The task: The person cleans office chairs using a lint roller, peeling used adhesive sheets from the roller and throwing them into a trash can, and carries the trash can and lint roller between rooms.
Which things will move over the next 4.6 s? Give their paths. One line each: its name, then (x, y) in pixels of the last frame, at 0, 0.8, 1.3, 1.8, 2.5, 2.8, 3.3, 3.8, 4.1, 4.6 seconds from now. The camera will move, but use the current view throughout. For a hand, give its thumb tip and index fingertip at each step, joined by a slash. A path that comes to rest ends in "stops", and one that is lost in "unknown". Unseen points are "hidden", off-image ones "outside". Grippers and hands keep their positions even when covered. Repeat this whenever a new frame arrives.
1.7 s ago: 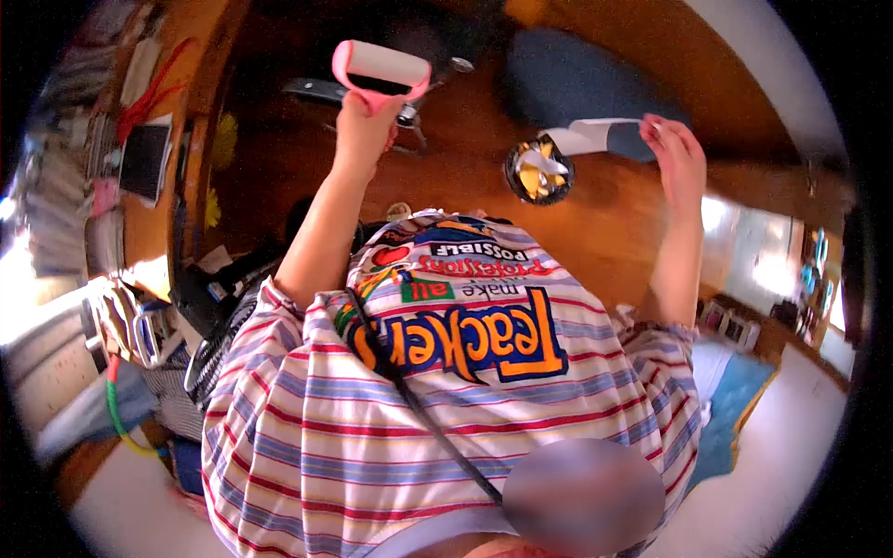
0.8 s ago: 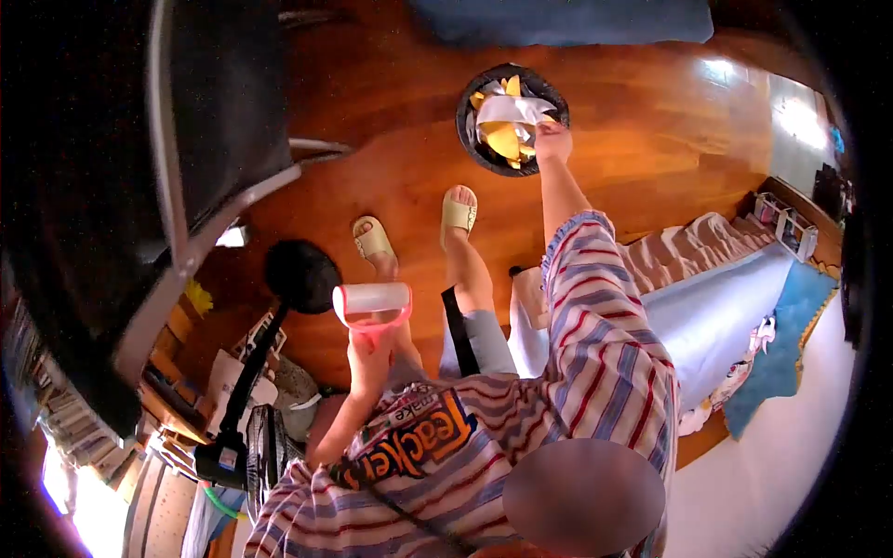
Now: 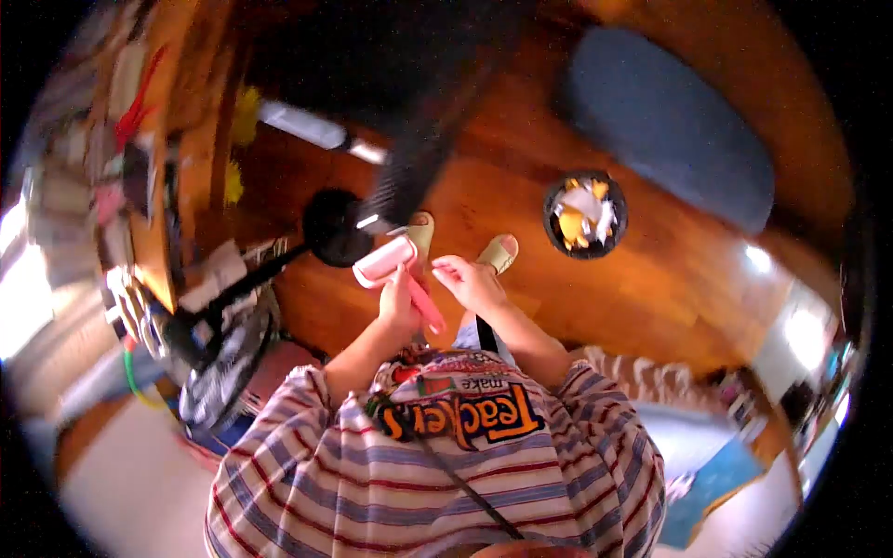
pink lint roller: (395, 272) (295, 33) (371, 92) (326, 82) (432, 75) (316, 16) (384, 47) (417, 84) outside outside
black office chair: (384, 84) (384, 84) (394, 64) (384, 52) (386, 52) (383, 59) (388, 55) (389, 50) (386, 60) (390, 51)
left hand: (399, 264)/(419, 271) (267, 124)/(265, 131) (266, 109)/(259, 111) (264, 117)/(259, 115) stops
right hand: (436, 272)/(436, 263) (293, 38)/(317, 34) (380, 97)/(379, 88) (345, 90)/(332, 77) (444, 83)/(436, 68) (321, 15)/(330, 10) (395, 54)/(391, 41) (429, 98)/(420, 77) outside (384, 0)/outside

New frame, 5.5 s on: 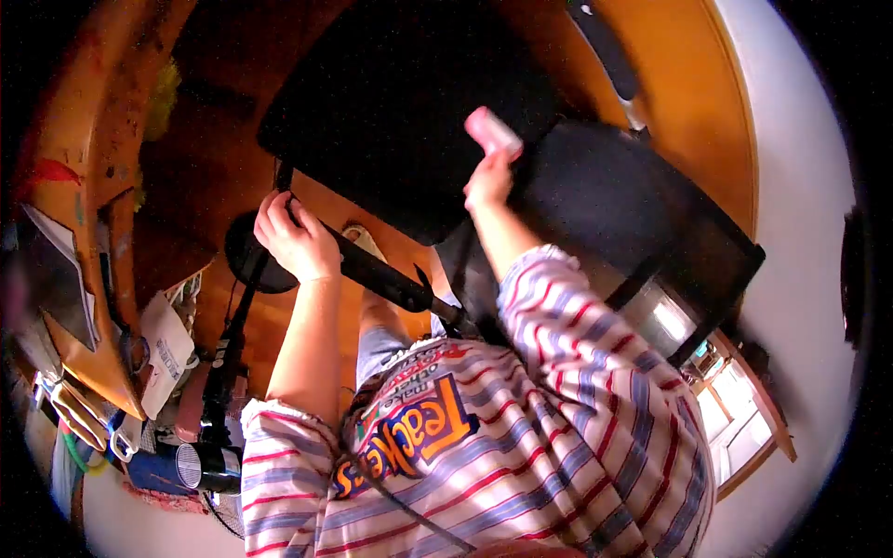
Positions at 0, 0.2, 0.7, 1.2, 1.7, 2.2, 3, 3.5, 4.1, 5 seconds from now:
pink lint roller: (494, 137) (471, 169) (447, 200) (553, 97) (560, 98) (484, 63) (397, 11) outside outside (370, 19)
black office chair: (502, 174) (507, 177) (515, 179) (500, 181) (491, 180) (467, 197) (426, 195) (424, 192) (419, 193) (415, 204)
right hand: (491, 151)/(492, 150) (482, 179)/(476, 180) (447, 208)/(456, 200) (533, 110)/(538, 121) (529, 117)/(548, 124) (457, 94)/(466, 92) (380, 47)/(395, 38) (389, 23)/(407, 14) (368, 20)/(381, 8) (378, 47)/(389, 34)

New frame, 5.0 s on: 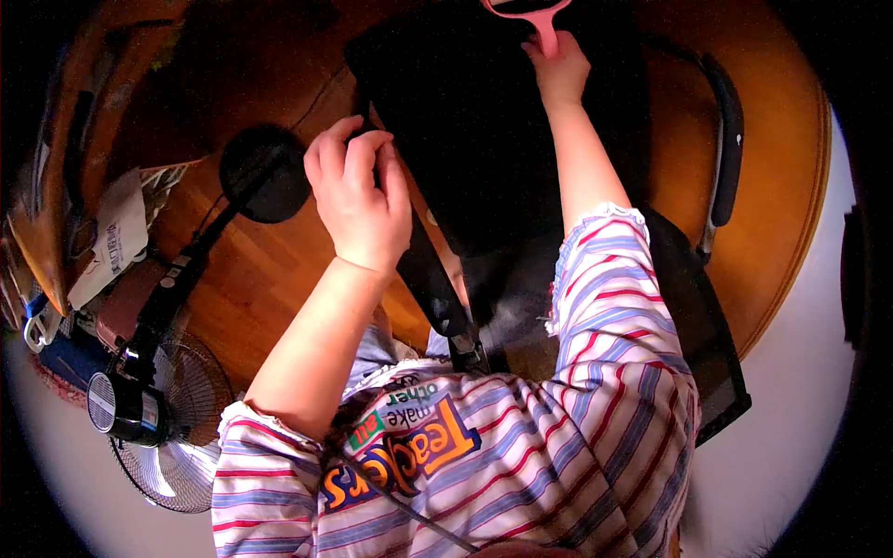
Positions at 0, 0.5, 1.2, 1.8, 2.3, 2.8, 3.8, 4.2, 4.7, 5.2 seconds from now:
pink lint roller: (534, 13) (615, 61) (520, 52) (520, 77) (633, 161) (645, 185) (655, 192) (638, 190) (658, 482) (560, 368)
black office chair: (530, 230) (529, 237) (528, 231) (519, 241) (540, 244) (548, 242) (550, 244) (583, 265) (589, 236) (560, 206)
left hand: (386, 150)/(386, 137) (381, 145)/(379, 134) (374, 135)/(371, 123) (375, 144)/(373, 133) (380, 146)/(381, 134) (382, 147)/(383, 137) (382, 138)/(381, 128) (406, 108)/(384, 91) (457, 198)/(441, 180) (476, 220)/(464, 198)
right hand: (525, 42)/(540, 37) (577, 88)/(588, 89) (517, 92)/(532, 91) (508, 114)/(522, 114) (593, 169)/(603, 178) (607, 183)/(617, 191) (613, 190)/(620, 201) (566, 181)/(574, 195) (643, 483)/(651, 465) (539, 358)/(537, 360)

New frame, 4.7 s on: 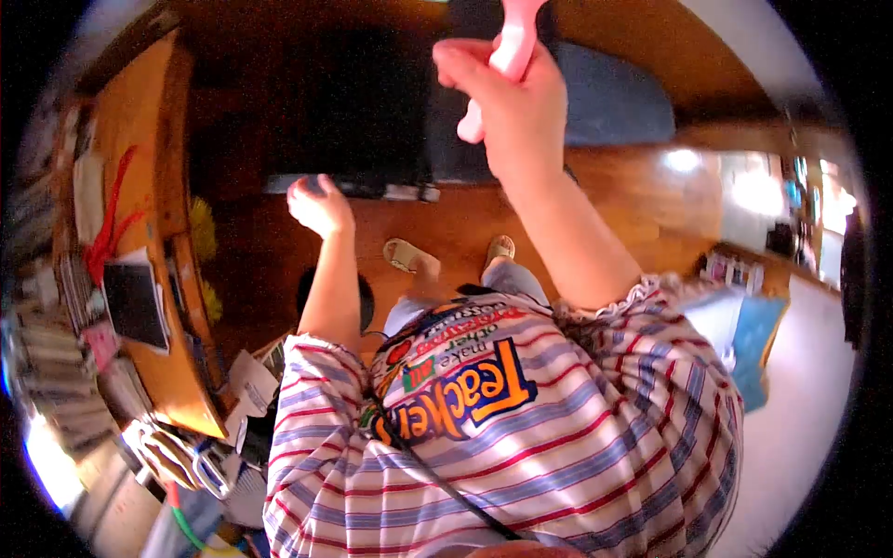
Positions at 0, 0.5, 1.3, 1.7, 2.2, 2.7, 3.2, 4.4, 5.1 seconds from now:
pink lint roller: (518, 28) (629, 182) (555, 177) (561, 183) (550, 181) (562, 180) (570, 171) (438, 85) (396, 105)
black office chair: (405, 98) (372, 109) (299, 120) (296, 125) (269, 164) (300, 163) (398, 119) (354, 171) (287, 182)
left hand: (322, 177)/(303, 181) (362, 174)/(344, 175) (313, 185)/(307, 192) (321, 187)/(312, 197) (342, 205)/(326, 193) (354, 194)/(342, 184) (369, 176)/(358, 175) (278, 271)/(281, 271) (235, 310)/(241, 312)
right hand: (446, 57)/(456, 49) (601, 196)/(608, 201) (545, 193)/(552, 193) (550, 196)/(557, 198) (546, 202)/(553, 195) (553, 202)/(559, 202) (565, 198)/(568, 195) (428, 171)/(428, 122) (382, 157)/(381, 144)

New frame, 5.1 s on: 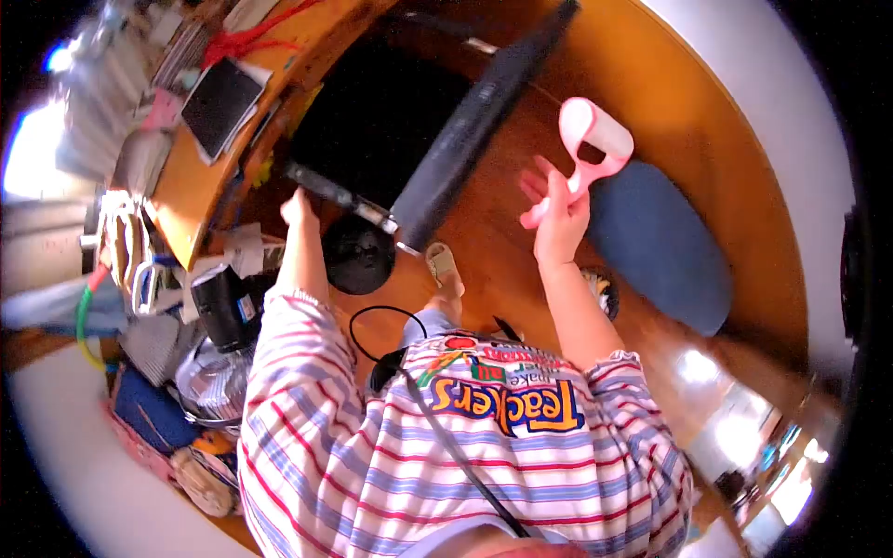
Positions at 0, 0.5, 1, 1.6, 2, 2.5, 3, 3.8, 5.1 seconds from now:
pink lint roller: (590, 148) (607, 300) (601, 272) (564, 290) (624, 303) (747, 346) (774, 363) (741, 345) (696, 348)
used white adhesive sheet: (582, 291) (582, 291) (582, 291) (588, 294) (611, 316) (659, 439) (663, 465) (706, 401) (746, 375)
black office chair: (426, 133) (455, 109) stops
black trash can: (600, 294) (600, 294) (600, 294) (563, 294) (583, 312) (629, 429) (631, 461) (676, 391) (707, 388)
left hand: (302, 183)/(303, 190) (563, 297)/(557, 310) (590, 298)/(579, 298) (556, 312)/(552, 317) (616, 325)/(609, 327) (734, 359)/(729, 360) (762, 374)/(759, 373) (734, 370)/(731, 373) (695, 381)/(695, 384)
right hand: (556, 171)/(556, 163) (591, 309)/(581, 304) (601, 326)/(594, 329) (574, 323)/(573, 330) (591, 339)/(584, 342) (613, 442)/(611, 442) (616, 467)/(611, 464) (667, 401)/(658, 402) (663, 379)/(663, 380)

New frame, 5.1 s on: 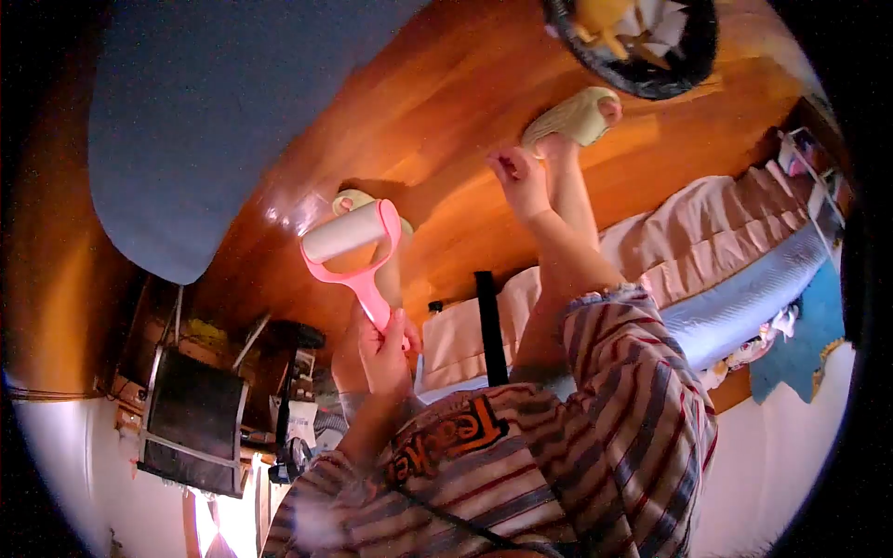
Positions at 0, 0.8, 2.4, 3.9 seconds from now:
pink lint roller: (354, 251) (385, 220) hidden hidden
black trash can: (632, 31) outside hidden hidden
left hand: (396, 309)/(396, 317) (441, 302)/(441, 309) unknown
right hand: (494, 163)/(497, 161) (629, 62)/(644, 28) unknown

